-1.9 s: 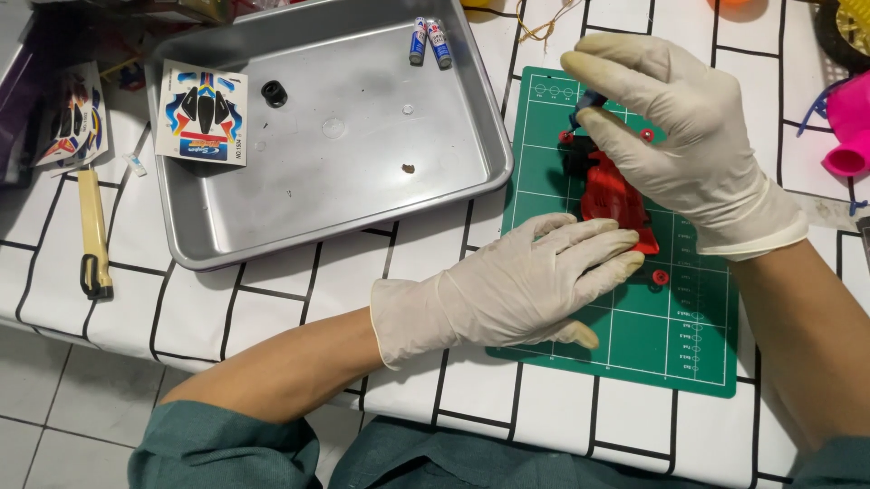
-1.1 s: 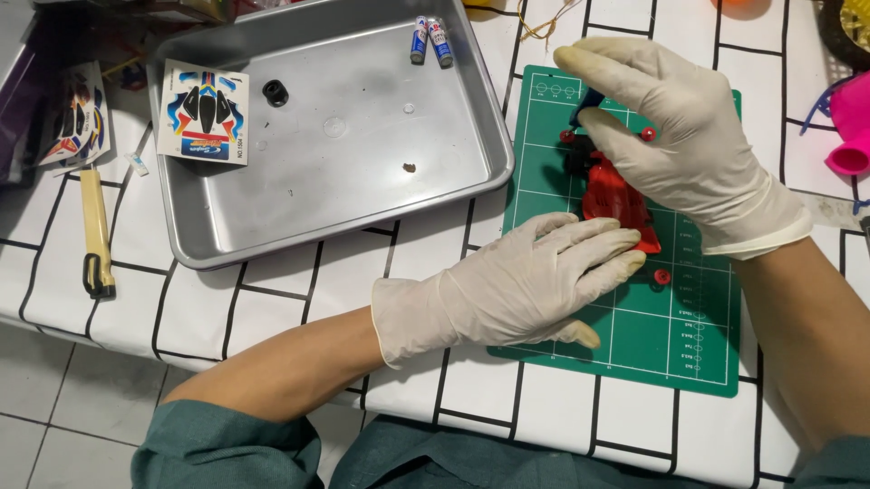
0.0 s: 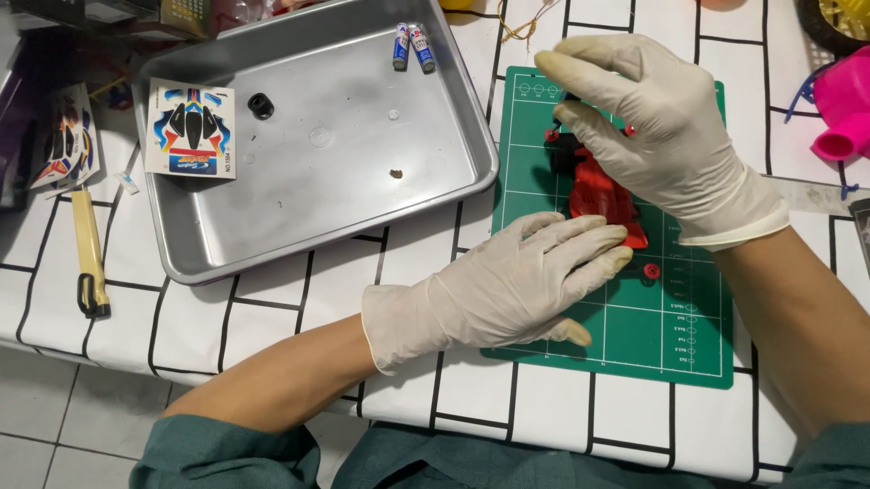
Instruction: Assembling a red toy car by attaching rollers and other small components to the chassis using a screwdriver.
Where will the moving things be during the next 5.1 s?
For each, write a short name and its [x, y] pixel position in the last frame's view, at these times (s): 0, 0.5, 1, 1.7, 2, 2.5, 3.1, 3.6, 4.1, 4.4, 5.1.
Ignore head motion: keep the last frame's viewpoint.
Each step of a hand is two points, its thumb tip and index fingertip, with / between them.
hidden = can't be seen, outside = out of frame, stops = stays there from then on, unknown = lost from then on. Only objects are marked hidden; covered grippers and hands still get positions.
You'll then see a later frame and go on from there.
blue-handled screwdriver: [567, 105] [566, 111] [574, 104] [657, 77] [697, 101] [746, 180] [796, 199] [824, 208] [732, 244] [697, 255] [692, 252]
tiny metal screw: [279, 204] [279, 204] [279, 204] [279, 204] hidden hidden hidden [634, 225] [624, 218] [610, 223] [607, 222]
left hand: [590, 353]/[627, 248] [589, 354]/[629, 248] [589, 353]/[628, 249] [445, 208]/[475, 212] [268, 214]/[277, 200] [272, 199]/[279, 196] [286, 192]/[292, 189] [603, 228]/[628, 218] [613, 208]/[606, 199] [601, 214]/[601, 205] [603, 222]/[602, 211]
right hand: [561, 100]/[545, 58] [546, 109]/[543, 72] [552, 109]/[552, 62] [660, 67]/[664, 15] [707, 91]/[708, 71] [748, 182]/[772, 121] [806, 197]/[837, 142] [845, 200]/[868, 156] [734, 264]/[777, 224] [693, 279]/[740, 256] [684, 278]/[736, 257]

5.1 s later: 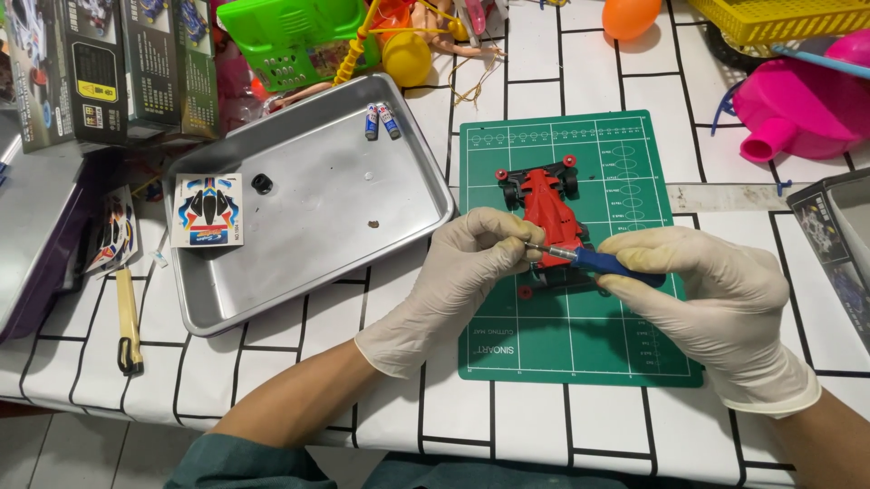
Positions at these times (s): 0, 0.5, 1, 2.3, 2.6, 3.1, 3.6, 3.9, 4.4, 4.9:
blue-handled screwdriver: [598, 261] [592, 260] [595, 258] [692, 229] [649, 250] [636, 255] [625, 261] [624, 265] [625, 265] [635, 270]
tiny metal screw: [527, 244] [526, 244] [525, 247] [613, 262] [604, 269] stops
left hand: [523, 245]/[523, 235] [521, 245]/[520, 238] [529, 254]/[527, 240] [561, 307]/[583, 255] [559, 300]/[569, 243] [551, 306]/[567, 242] [551, 303]/[565, 242] [551, 302]/[567, 241] [552, 302]/[567, 242] [550, 293]/[564, 236]
right hand: [599, 284]/[630, 260] [599, 280]/[612, 256] [604, 280]/[619, 254] [690, 234]/[727, 176] [643, 247]/[664, 207] [624, 262]/[643, 222] [617, 266]/[629, 237] [618, 268]/[629, 242] [634, 268]/[630, 239] [625, 277]/[645, 243]

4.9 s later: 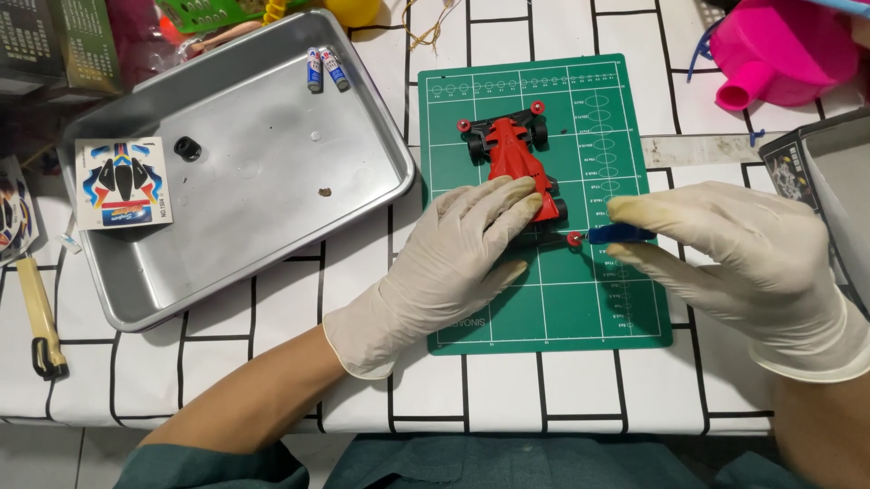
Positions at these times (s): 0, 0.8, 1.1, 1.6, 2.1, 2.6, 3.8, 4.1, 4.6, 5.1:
blue-handled screwdriver: [616, 234] [608, 235] [602, 228] [611, 227] [612, 233] [603, 226] [601, 221] [600, 224] [600, 232] [609, 233]
red toy car: [515, 168] [512, 158] [511, 152] stops
left hand: [522, 259]/[537, 197] [542, 242]/[567, 190] [567, 210]/[567, 202] [571, 221]/[557, 215] [567, 222]/[550, 217] [560, 209]/[552, 212] stops
right hand: [604, 241]/[628, 204] [631, 219]/[613, 209] [614, 219]/[618, 208] [614, 228]/[626, 206] [615, 236]/[621, 217] [603, 226]/[606, 202] [607, 230]/[599, 193] [617, 213]/[607, 197] [593, 252]/[590, 195] [598, 246]/[608, 194]

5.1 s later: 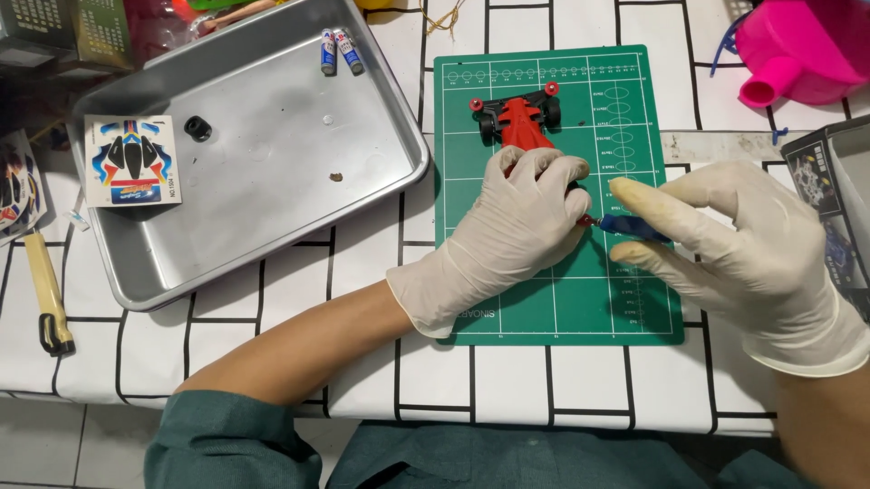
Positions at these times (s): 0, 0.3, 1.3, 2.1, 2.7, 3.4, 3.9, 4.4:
blue-handled screwdriver: [629, 227] [629, 231] [625, 230] [677, 210] [693, 210] [691, 208] [663, 241] [611, 274]
red toy car: [523, 141] [523, 141] [522, 141] [523, 144] [531, 163] stops
tiny metal screw: hidden hidden hidden hidden hidden hidden [521, 262] [523, 284]
left hand: [570, 200]/[565, 207] [570, 202]/[565, 206] [564, 200]/[563, 209] [583, 227]/[579, 194] [210, 94]/[210, 94] [183, 159]/[183, 158] [516, 267]/[505, 262] [517, 302]/[523, 255]
right hand: [616, 240]/[631, 186] [610, 247]/[623, 186] [608, 231]/[623, 177] [647, 226]/[680, 150] [666, 225]/[682, 151] [667, 228]/[681, 154] [656, 259]/[674, 180] [600, 289]/[620, 232]

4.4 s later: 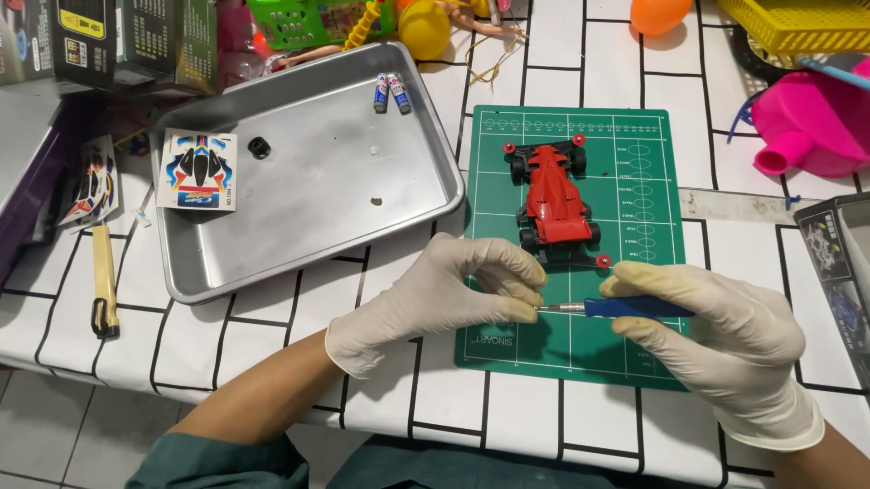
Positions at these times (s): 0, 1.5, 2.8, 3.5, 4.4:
blue-handled screwdriver: [621, 307] [585, 330] [609, 317] [609, 318] [556, 250]
tiny metal screw: [540, 308] [539, 311] [539, 304] [536, 304] [510, 265]
left hand: [532, 325]/[541, 282] [536, 317]/[544, 287] [538, 319]/[548, 281] [538, 319]/[547, 279] [515, 290]/[522, 215]
right hand: [610, 320]/[632, 269] [587, 331]/[605, 311] [615, 324]/[635, 292] [614, 327]/[631, 293] [563, 268]/[579, 236]

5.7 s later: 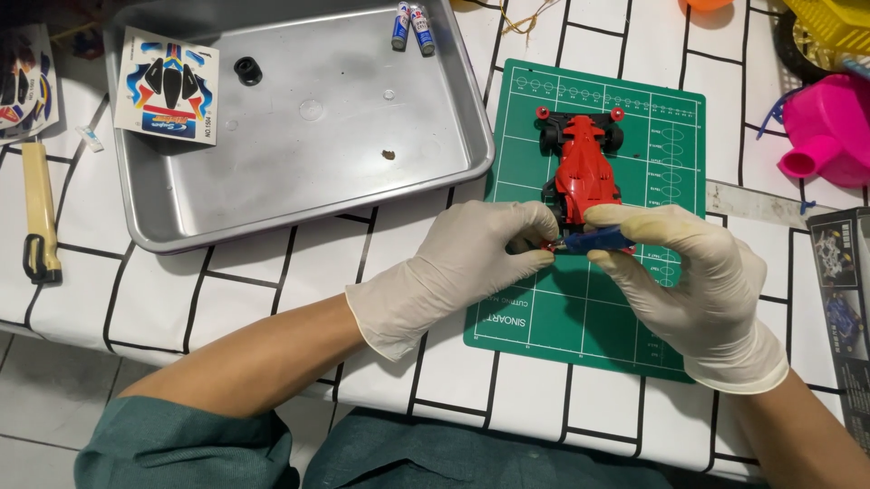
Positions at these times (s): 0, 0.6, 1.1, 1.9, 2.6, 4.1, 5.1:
right hand: [591, 257]/[634, 225] [591, 256]/[632, 230] [607, 234]/[613, 222] [618, 234]/[637, 214] [620, 238]/[634, 220] [610, 243]/[620, 223] [599, 238]/[606, 229]

